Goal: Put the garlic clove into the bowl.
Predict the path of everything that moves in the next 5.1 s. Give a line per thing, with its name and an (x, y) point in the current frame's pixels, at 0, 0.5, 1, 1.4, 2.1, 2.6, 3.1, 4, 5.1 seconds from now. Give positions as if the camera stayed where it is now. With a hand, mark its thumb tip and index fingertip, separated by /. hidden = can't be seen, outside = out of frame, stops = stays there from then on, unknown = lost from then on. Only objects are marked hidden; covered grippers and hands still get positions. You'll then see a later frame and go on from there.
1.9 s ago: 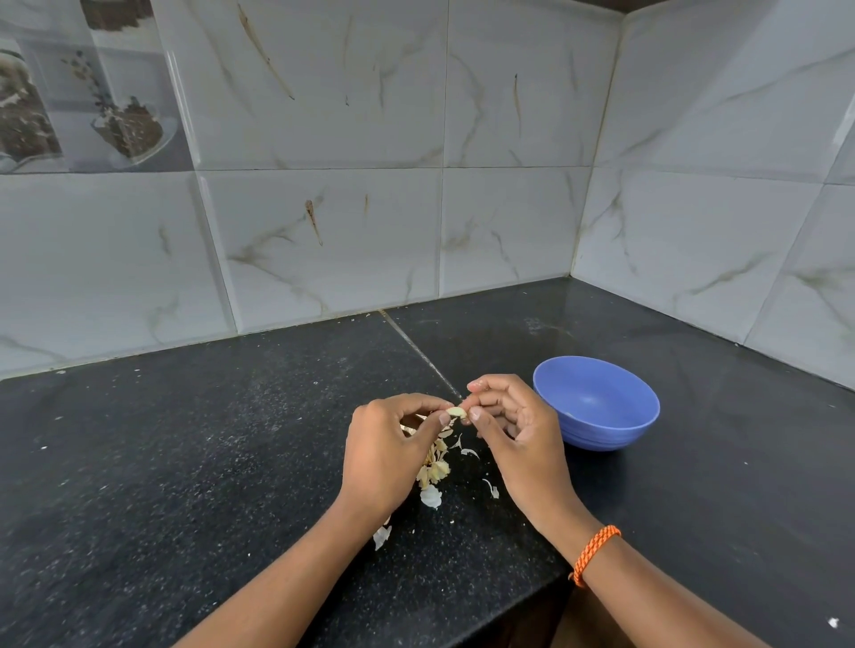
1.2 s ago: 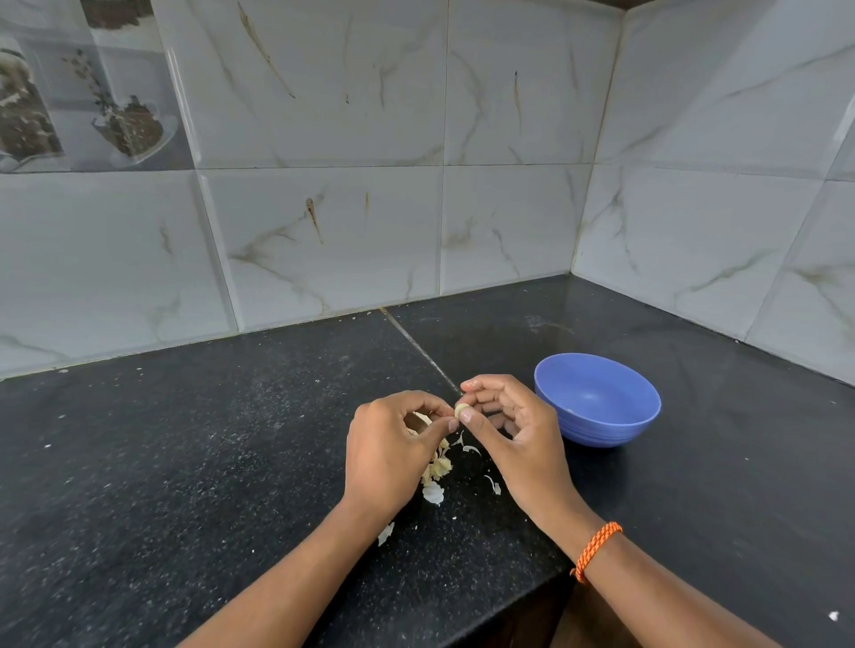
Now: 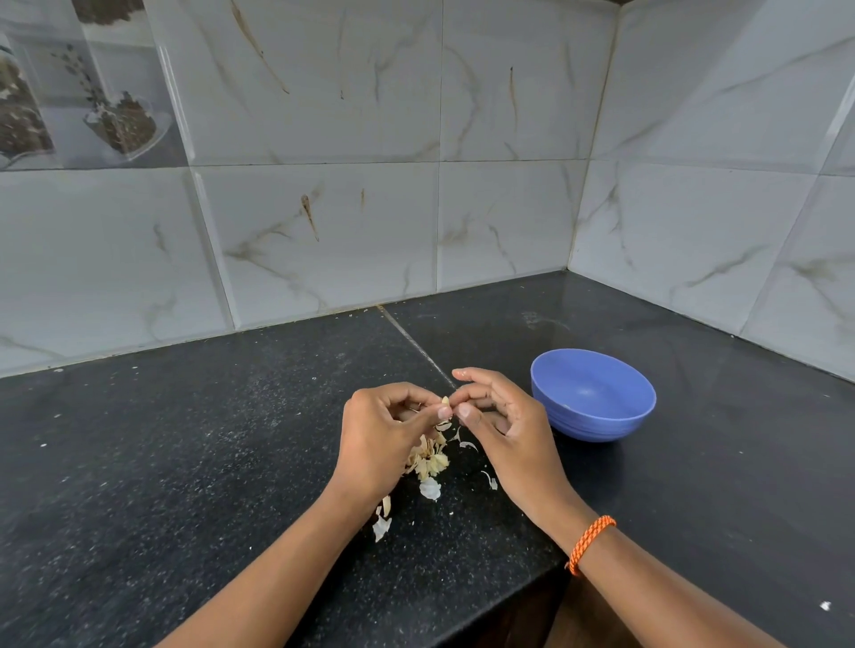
garlic clove: (446, 402) (450, 406) (460, 399) (454, 401) (491, 376) hidden hidden hidden hidden
left hand: (450, 403)/(442, 408) (448, 405)/(442, 414) (433, 401)/(444, 399) (447, 404)/(449, 410) (424, 402)/(453, 382) (418, 408)/(435, 403) (404, 452)/(403, 446) (404, 424)/(409, 417) (440, 406)/(436, 402)
right hand: (462, 406)/(459, 374) (455, 411)/(462, 375) (462, 407)/(472, 366) (463, 405)/(475, 369) (492, 377)/(485, 372) (579, 377)/(556, 374) (418, 460)/(419, 454) (429, 427)/(419, 425) (451, 416)/(449, 409)

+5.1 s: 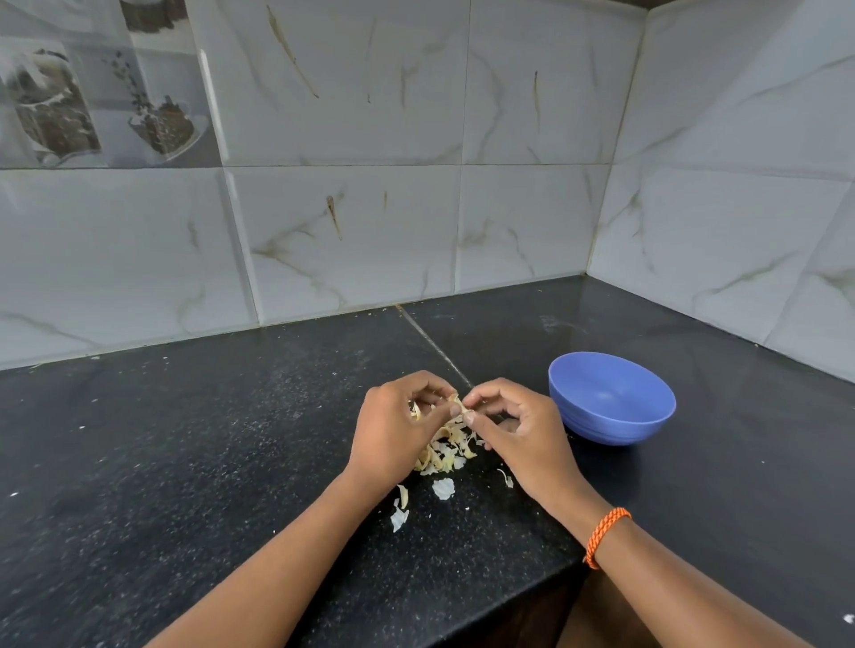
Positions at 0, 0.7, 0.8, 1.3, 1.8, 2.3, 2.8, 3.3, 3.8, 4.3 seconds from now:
garlic clove: (461, 408) (469, 407) (471, 405) (466, 398) (463, 402) (460, 403) (465, 399) (476, 406) (503, 415) (494, 422)
left hand: (458, 403)/(455, 399) (455, 407)/(456, 404) (453, 407)/(455, 405) (448, 398)/(456, 394) (461, 403)/(459, 404) (459, 405)/(453, 412) (460, 399)/(449, 413) (455, 406)/(458, 409) (441, 401)/(447, 404) (454, 408)/(458, 408)
right hand: (469, 414)/(468, 406) (471, 413)/(471, 393) (471, 414)/(472, 392) (477, 400)/(474, 389) (473, 408)/(469, 395) (470, 410)/(463, 403) (473, 405)/(468, 391) (485, 411)/(481, 399) (503, 420)/(489, 417) (496, 424)/(483, 409)

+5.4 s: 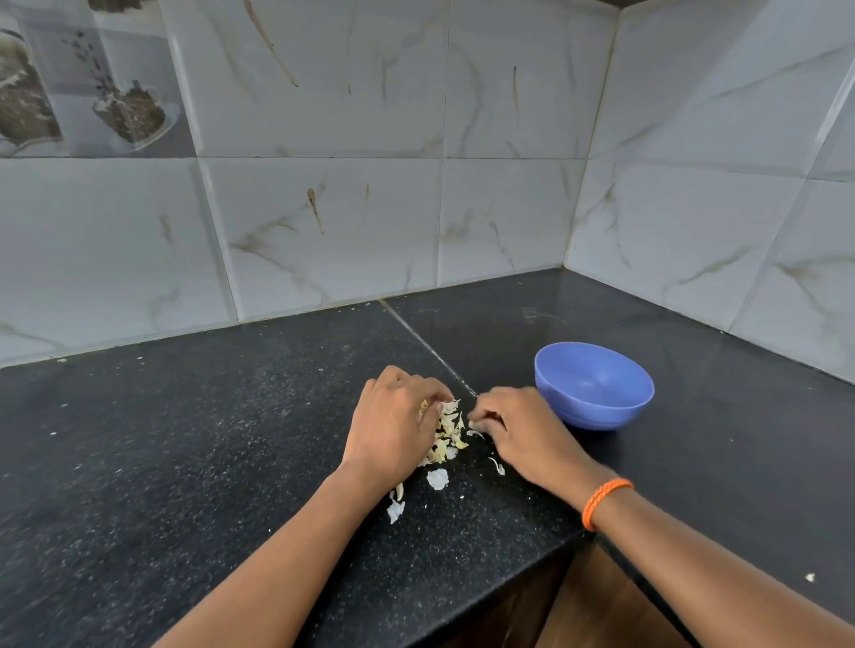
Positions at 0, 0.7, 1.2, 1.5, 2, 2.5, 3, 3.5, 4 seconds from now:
garlic clove: (473, 425) (467, 397) (466, 392) (461, 394) (460, 393) (459, 391) (467, 381) stops
left hand: (438, 401)/(450, 395) (478, 407)/(465, 395) (460, 397)/(466, 390) (450, 393)/(454, 399) (448, 395)/(451, 400) (452, 391)/(455, 395) (452, 394)/(466, 385) (465, 391)/(454, 386) (450, 387)/(449, 382)
right hand: (473, 424)/(470, 431) (476, 394)/(480, 384) (477, 394)/(480, 387) (470, 399)/(472, 390) (466, 404)/(464, 381) (467, 398)/(458, 387) (471, 392)/(467, 378) (473, 398)/(462, 380) (478, 390)/(467, 383)

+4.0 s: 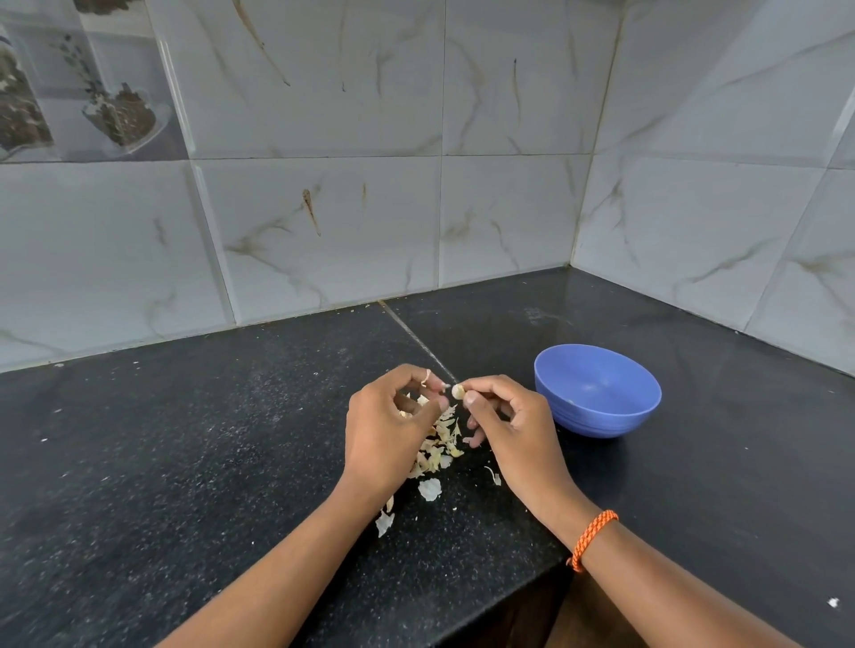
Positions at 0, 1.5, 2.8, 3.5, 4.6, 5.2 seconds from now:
garlic clove: (458, 391) (468, 397) (453, 394) (460, 392) (440, 386) (452, 392)
left hand: (443, 393)/(441, 387) (464, 400)/(469, 401) (446, 391)/(450, 386) (459, 396)/(459, 389) (434, 386)/(446, 372) (443, 394)/(457, 372)
right hand: (473, 396)/(461, 389) (468, 402)/(465, 405) (462, 395)/(458, 394) (465, 395)/(463, 402) (453, 412)/(468, 411) (468, 395)/(463, 390)

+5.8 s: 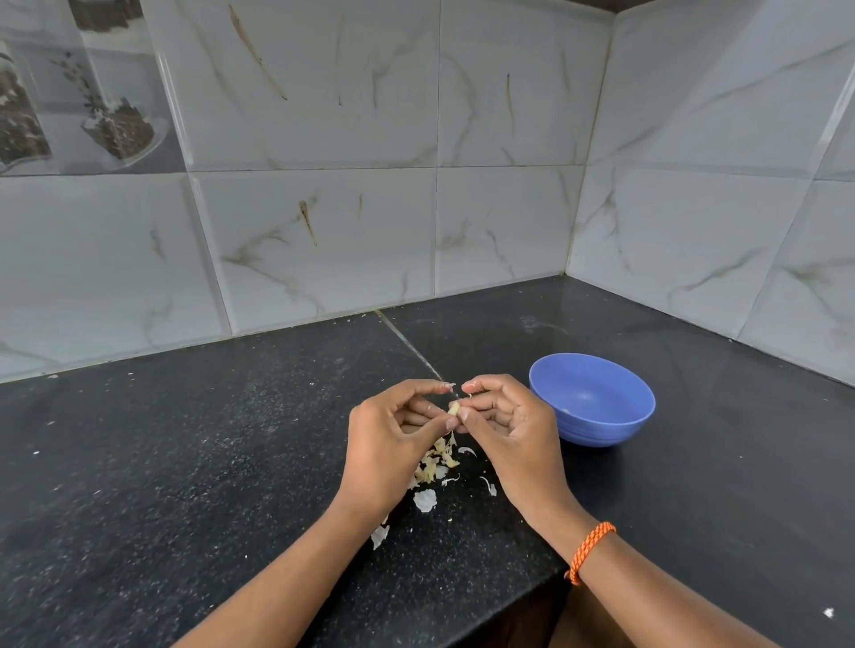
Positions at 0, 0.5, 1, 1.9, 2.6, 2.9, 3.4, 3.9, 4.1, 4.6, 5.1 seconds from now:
garlic clove: (454, 409) (456, 407) (450, 405) (449, 408) (439, 406) (419, 399) (425, 406) (446, 417) (475, 384) hidden hidden
left hand: (457, 417)/(449, 387) (450, 410)/(448, 382) (447, 407)/(439, 379) (451, 410)/(438, 381) (445, 415)/(432, 377) (440, 413)/(421, 369) (436, 419)/(424, 378) (452, 419)/(443, 371) (437, 417)/(436, 374) (401, 391)/(401, 405) (391, 394)/(398, 400)
right hand: (464, 411)/(467, 391) (465, 409)/(468, 393) (455, 412)/(471, 380) (450, 414)/(470, 377) (451, 417)/(461, 380) (463, 410)/(456, 386) (449, 430)/(453, 391) (458, 415)/(464, 375) (481, 387)/(488, 342) (569, 352)/(556, 349) (425, 429)/(420, 431)

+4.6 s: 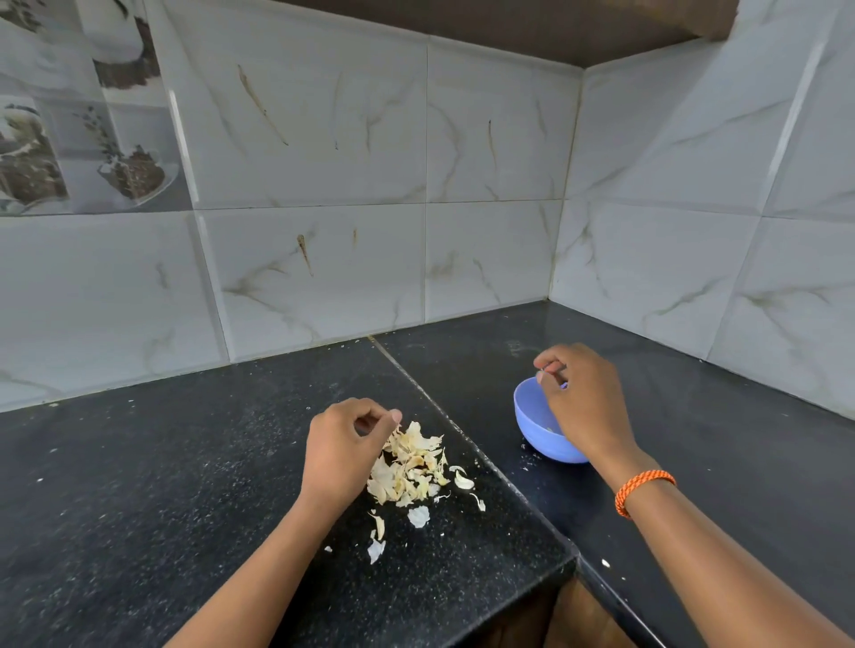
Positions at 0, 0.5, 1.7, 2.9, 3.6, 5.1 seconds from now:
left hand: (395, 413)/(395, 427) (386, 416)/(392, 422) (438, 437)/(431, 443) (418, 430)/(416, 433) (412, 436)/(426, 431) (434, 436)/(436, 433)
right hand: (549, 375)/(537, 372) (418, 449)/(413, 451) (447, 437)/(438, 425) (452, 430)/(449, 422) (454, 436)/(439, 420) (444, 432)/(445, 428)

